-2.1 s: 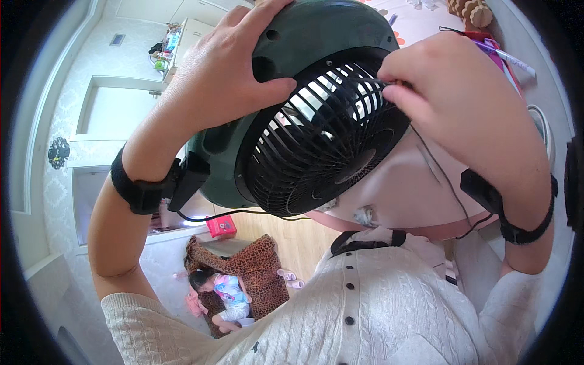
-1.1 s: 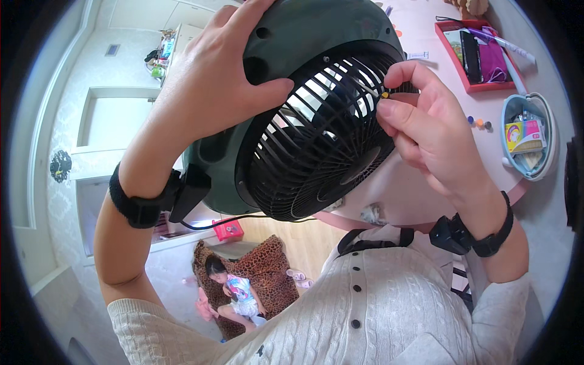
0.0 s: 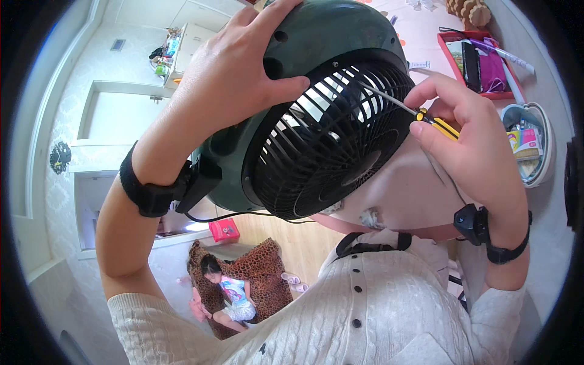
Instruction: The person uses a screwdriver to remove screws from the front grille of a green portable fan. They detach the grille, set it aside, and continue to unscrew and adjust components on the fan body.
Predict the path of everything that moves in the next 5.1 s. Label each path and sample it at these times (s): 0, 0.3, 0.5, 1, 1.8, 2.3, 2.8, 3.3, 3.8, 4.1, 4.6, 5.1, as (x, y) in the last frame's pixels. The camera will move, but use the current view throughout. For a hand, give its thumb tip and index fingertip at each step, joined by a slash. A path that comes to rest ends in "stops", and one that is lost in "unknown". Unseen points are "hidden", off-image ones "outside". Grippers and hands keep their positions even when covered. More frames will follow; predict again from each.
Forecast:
yellow and black screwdriver: (416, 114) (410, 106) (405, 105) (405, 106) (403, 105) (400, 99) (406, 103) (387, 68) (382, 51) (437, 78) (434, 75) (441, 79)
green portable fan body: (310, 114) (311, 116) (311, 116) (309, 116) (304, 120) (293, 134) (289, 135) (291, 137) (267, 144) stops
right hand: (423, 126)/(415, 101) (418, 118)/(410, 96) (413, 119)/(406, 97) (415, 119)/(408, 98) (410, 96)/(385, 96) (402, 109)/(406, 98) (407, 90)/(398, 99) (414, 89)/(411, 65) (417, 63)/(405, 54) (432, 14)/(429, 43) (458, 63)/(472, 118) (461, 68)/(485, 121)

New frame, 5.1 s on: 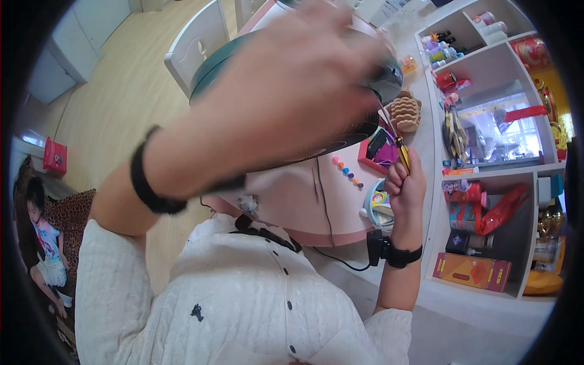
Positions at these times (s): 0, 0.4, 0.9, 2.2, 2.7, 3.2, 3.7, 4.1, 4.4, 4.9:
yellow and black screwdriver: (399, 142) (396, 140) (398, 143) (395, 127) (397, 95) (402, 100) (399, 104) (401, 160) (358, 191) (325, 218)
green portable fan body: (365, 100) (306, 100) (305, 100) (302, 98) (302, 99) (301, 99) (304, 99) (294, 129) stops
left hand: (351, 99)/(370, 52) (315, 77)/(337, 25) (315, 75)/(333, 24) (317, 76)/(331, 24) (320, 77)/(332, 26) (321, 78)/(332, 26) (320, 76)/(332, 25) (337, 85)/(343, 61) (318, 153)/(311, 147) (206, 153)/(207, 151)
right hand: (413, 146)/(407, 172) (410, 147)/(399, 169) (398, 148)/(401, 152) (397, 122)/(397, 135) (379, 94)/(382, 102) (379, 97)/(378, 100) (377, 97)/(380, 99) (354, 135)/(370, 133) (313, 160)/(332, 156) (301, 210)/(307, 205)

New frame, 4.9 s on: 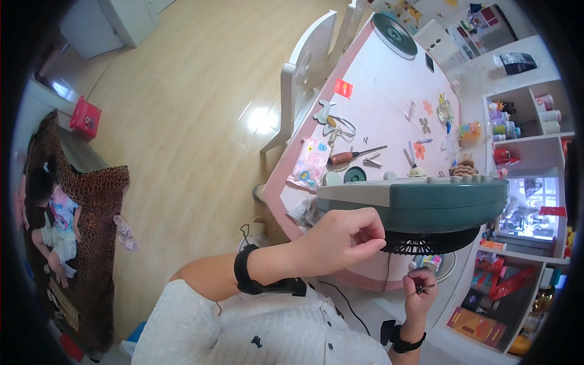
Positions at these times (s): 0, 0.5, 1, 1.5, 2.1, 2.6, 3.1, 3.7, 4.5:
yellow and black screwdriver: (422, 289) (412, 284) (409, 282) (416, 278) (353, 305) (299, 318) (260, 258) (318, 120) (291, 59)
left hand: (378, 244)/(377, 240) (367, 240)/(365, 236) (363, 238)/(362, 234) (360, 222)/(357, 221) (315, 103)/(315, 104) (302, 107)/(307, 103) (298, 89)/(302, 88) outside (370, 34)/(377, 35)
right hand: (403, 279)/(410, 277) (393, 277)/(398, 274) (390, 275)/(395, 273) (403, 270)/(406, 270) (370, 301)/(367, 302) (313, 310)/(312, 310) (239, 251)/(239, 252) (310, 107)/(313, 108) (294, 54)/(294, 57)

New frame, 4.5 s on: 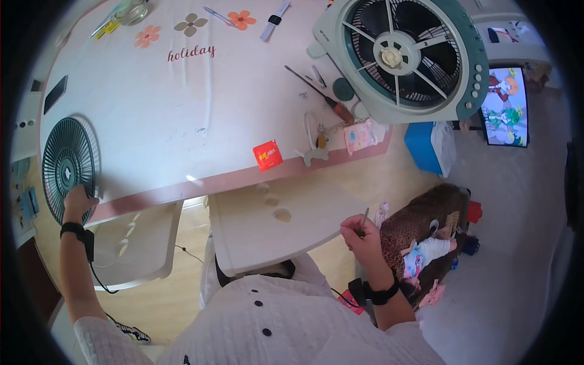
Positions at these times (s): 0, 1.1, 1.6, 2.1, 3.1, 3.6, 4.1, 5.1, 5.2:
yellow and black screwdriver: (363, 224) (357, 231) (361, 260) (364, 272) (429, 222) (446, 169) (451, 87) (441, 56) (441, 56)
round green fan grille: (68, 172) (25, 139) (97, 115) (118, 118) (128, 118) stops
small silver screw: hidden hidden hidden hidden (427, 235) (437, 177) hidden hidden hidden
right hand: (340, 229)/(342, 226) (331, 234)/(335, 235) (337, 259)/(341, 257) (342, 268)/(345, 267) (418, 220)/(421, 220) (441, 171)/(443, 166) (452, 92)/(449, 84) (443, 61)/(439, 56) (443, 60)/(440, 56)

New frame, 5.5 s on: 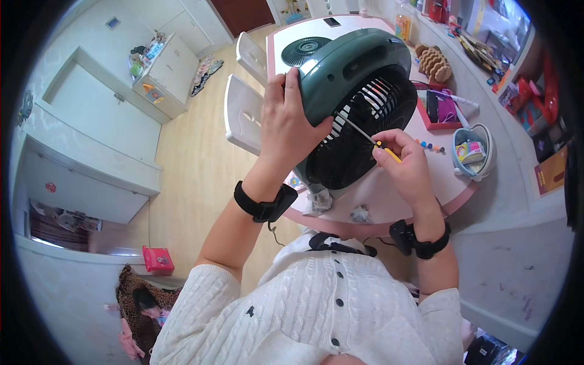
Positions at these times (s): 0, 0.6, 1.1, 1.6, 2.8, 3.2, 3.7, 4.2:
yellow and black screwdriver: (376, 143) (378, 145) (377, 147) (368, 132) (385, 139) (375, 131) (374, 127) (371, 127)
right hand: (373, 152)/(373, 141) (376, 151)/(374, 140) (383, 143)/(372, 139) (385, 153)/(376, 137) (386, 134)/(385, 146) (377, 137)/(387, 137) (378, 132)/(385, 132) (374, 132)/(383, 132)

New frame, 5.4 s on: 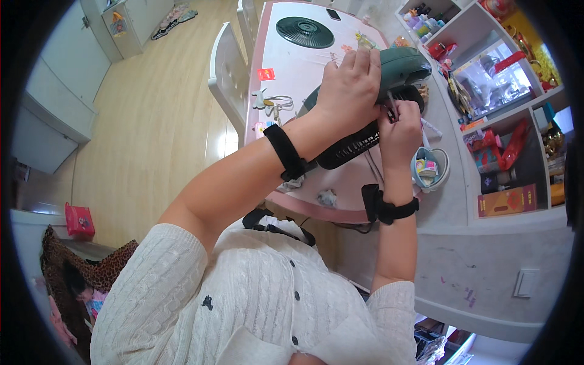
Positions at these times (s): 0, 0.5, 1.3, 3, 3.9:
yellow and black screwdriver: (394, 109) (398, 110) (422, 93) (417, 101) (417, 102)
green portable fan body: (374, 105) (376, 105) (391, 97) hidden (391, 97)
left hand: (375, 104)/(374, 52) (374, 104)/(373, 52) (352, 103)/(364, 49) unknown
right hand: (383, 105)/(389, 103) (384, 107)/(393, 107) (408, 90)/(407, 89) (421, 107)/(422, 108) (421, 107)/(422, 108)

